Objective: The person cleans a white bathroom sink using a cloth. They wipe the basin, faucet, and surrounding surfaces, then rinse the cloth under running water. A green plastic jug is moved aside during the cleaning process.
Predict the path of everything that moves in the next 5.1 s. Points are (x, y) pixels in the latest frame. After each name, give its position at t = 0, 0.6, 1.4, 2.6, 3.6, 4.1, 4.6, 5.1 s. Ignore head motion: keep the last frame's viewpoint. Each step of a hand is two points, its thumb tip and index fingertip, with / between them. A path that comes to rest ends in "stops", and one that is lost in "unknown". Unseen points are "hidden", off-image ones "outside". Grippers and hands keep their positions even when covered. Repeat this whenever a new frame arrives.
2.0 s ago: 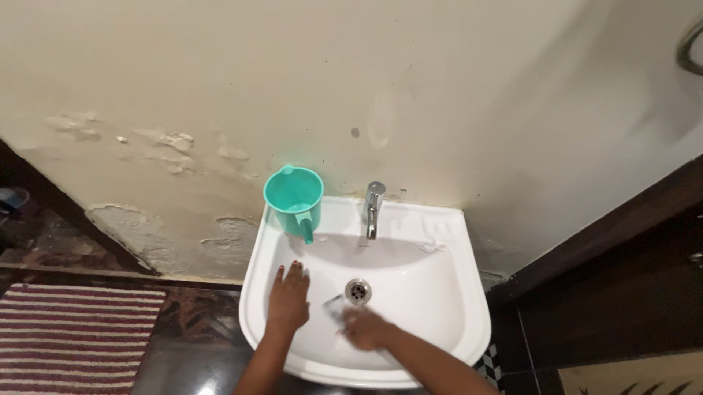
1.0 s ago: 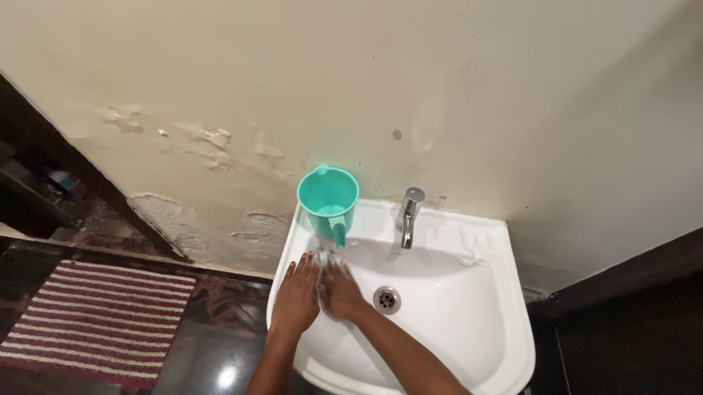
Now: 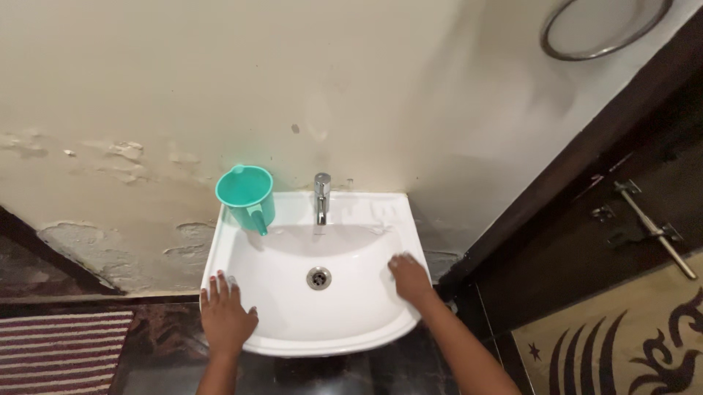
small dark blue scrubbing cloth: hidden hidden (368, 339) hidden (407, 308) (379, 316) (351, 324) (322, 332)
left hand: (252, 309)/(232, 281) (247, 318)/(226, 293) (255, 327)/(243, 307) (231, 302)/(213, 295) (293, 329)/(288, 327) (308, 330)/(301, 323) (308, 330)/(300, 324) (313, 338)/(309, 322)
right hand: (397, 278)/(390, 265) (390, 312)/(395, 307) (360, 351)/(368, 342) (264, 343)/(269, 337) (402, 311)/(400, 303) (375, 318)/(385, 306) (385, 309)/(407, 293) (323, 326)/(330, 326)

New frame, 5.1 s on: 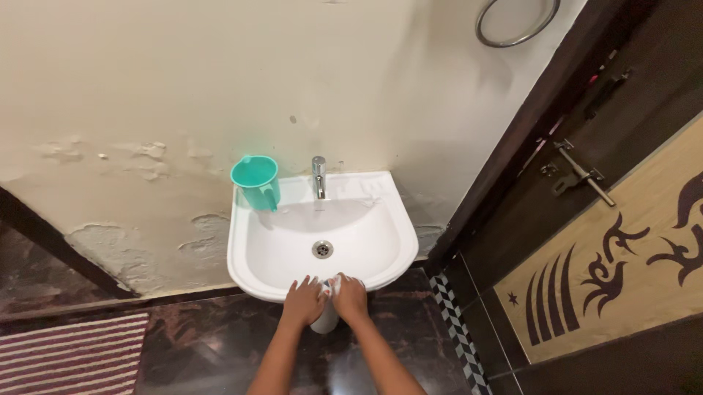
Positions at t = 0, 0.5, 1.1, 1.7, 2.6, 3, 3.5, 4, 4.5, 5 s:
small dark blue scrubbing cloth: (332, 286) (350, 277) (358, 257) (346, 240) (326, 232) (325, 234) (314, 233) (321, 242) stops
chrome faucet handle: (319, 161) (319, 161) (319, 161) (319, 161) (323, 171) (328, 176) (320, 175) stops
left hand: (324, 294)/(319, 284) (320, 282)/(311, 269) (328, 238)/(322, 225) (322, 208)/(320, 195) (322, 186)/(326, 181) (335, 178)/(332, 179) (308, 206)/(303, 203) (315, 237)/(319, 234) (327, 238)/(321, 233) (321, 240)/(317, 241)
right hand: (333, 281)/(338, 282) (349, 268)/(354, 271) (360, 243)/(351, 249) (350, 228)/(342, 234) (332, 220)/(320, 227) (317, 225)/(315, 226) (315, 224)/(317, 230) (316, 222)/(308, 223) (311, 231)/(307, 226) (310, 233)/(311, 227)

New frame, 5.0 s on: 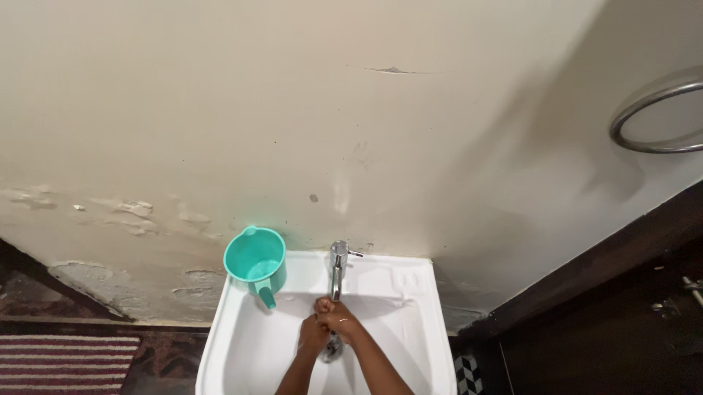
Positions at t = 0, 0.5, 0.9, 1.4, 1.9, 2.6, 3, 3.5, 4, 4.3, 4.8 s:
small dark blue scrubbing cloth: (336, 332) (339, 334) (338, 332) (338, 329) (331, 335) (340, 319) (345, 310) (340, 312) (350, 318) (360, 312) (369, 296)
left hand: (330, 322)/(326, 320) (341, 319)/(336, 307) (343, 330)/(332, 320) (344, 326)/(337, 321) (333, 321)/(317, 306) (339, 327)/(334, 318) (343, 312)/(339, 307) (346, 309)/(339, 310) (349, 317)/(346, 307) (354, 309)/(345, 301) (372, 306)/(368, 286)
right hand: (317, 319)/(319, 312) (320, 309)/(317, 314) (316, 319)/(322, 314) (332, 304)/(327, 307) (335, 321)/(332, 309) (324, 308)/(323, 309) (333, 258)/(331, 245) (330, 260)/(339, 270) (357, 318)/(353, 297) (368, 307)/(361, 301) (378, 304)/(374, 287)

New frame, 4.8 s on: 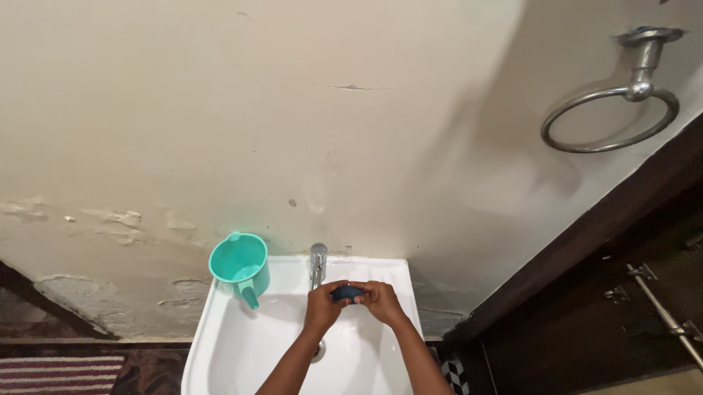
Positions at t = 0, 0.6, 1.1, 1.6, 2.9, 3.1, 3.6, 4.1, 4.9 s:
small dark blue scrubbing cloth: (347, 293) (352, 283) (359, 281) (372, 258) (663, 49) (655, 37) (642, 46) (638, 15) (638, 15)
left hand: (349, 301)/(346, 284) (343, 284)/(345, 285) (354, 283)/(351, 280) (375, 264)/(368, 256) (626, 62)/(660, 35) (611, 58)/(648, 27) (592, 83)/(631, 28) (505, 137)/(528, 96) (302, 263)/(302, 241)
right hand: (355, 300)/(351, 284) (364, 285)/(357, 282) (362, 286)/(357, 277) (385, 256)/(382, 264) (694, 62)/(702, 41) (695, 44)/(695, 25) (687, 68)/(675, 33) (563, 141)/(565, 114) (339, 274)/(341, 255)

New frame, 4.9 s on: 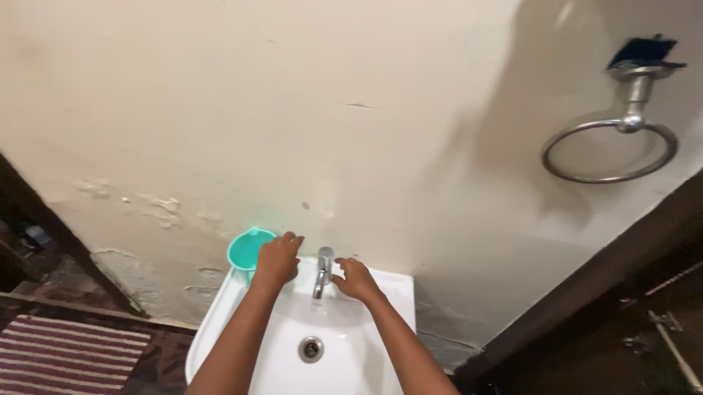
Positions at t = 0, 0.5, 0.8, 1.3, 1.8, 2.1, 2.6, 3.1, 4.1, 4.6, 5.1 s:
green plastic jug: (250, 255) (265, 260) (281, 333) (306, 336) (296, 333) stops
chrome faucet handle: (325, 253) (325, 252) (324, 250) (318, 252) (314, 253) (312, 252) stops
left hand: (297, 262)/(300, 242) (263, 280)/(265, 279) (261, 333)/(264, 336) (277, 347)/(285, 351) (298, 301)/(300, 295) (319, 284)/(312, 290) (321, 285)/(314, 291) (322, 280)/(314, 286) (322, 268)/(311, 265) (320, 268)/(309, 268) (317, 270)/(308, 265)
right hand: (331, 278)/(337, 261) (322, 258)/(341, 245) (323, 258)/(342, 245) (318, 260)/(330, 252) (323, 265)/(320, 243) (323, 263)/(317, 241) (320, 309)/(312, 304) (340, 295)/(337, 290) (326, 253)/(313, 254) (317, 288)/(326, 272) (314, 298)/(322, 274)

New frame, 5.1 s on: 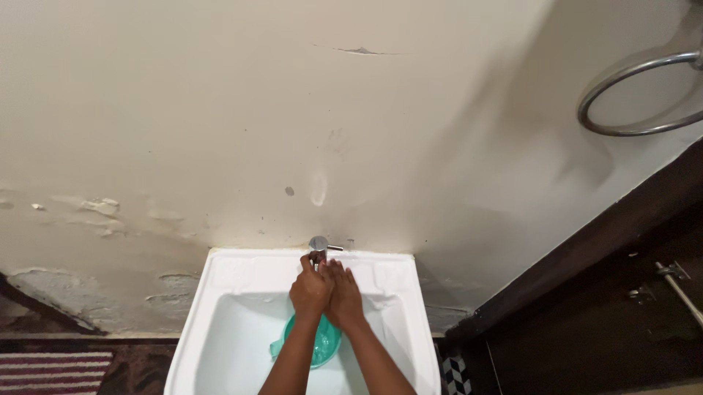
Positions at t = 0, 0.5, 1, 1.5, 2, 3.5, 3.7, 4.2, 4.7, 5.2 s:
left hand: (324, 262)/(312, 258) (324, 264)/(312, 258) (323, 265)/(311, 257) (324, 265)/(312, 258) (326, 294)/(317, 293) (301, 300)/(304, 284) (293, 293)/(292, 269) (298, 304)/(294, 271) (257, 279)/(237, 260) (315, 285)/(310, 258)
right hand: (323, 293)/(327, 265) (369, 280)/(380, 269) (385, 266)/(372, 269) (362, 260)/(352, 263) (325, 299)/(315, 300) (351, 245)/(350, 241) (339, 245)/(342, 250) (331, 280)/(326, 289) (319, 304)/(315, 304) (330, 259)/(329, 248)

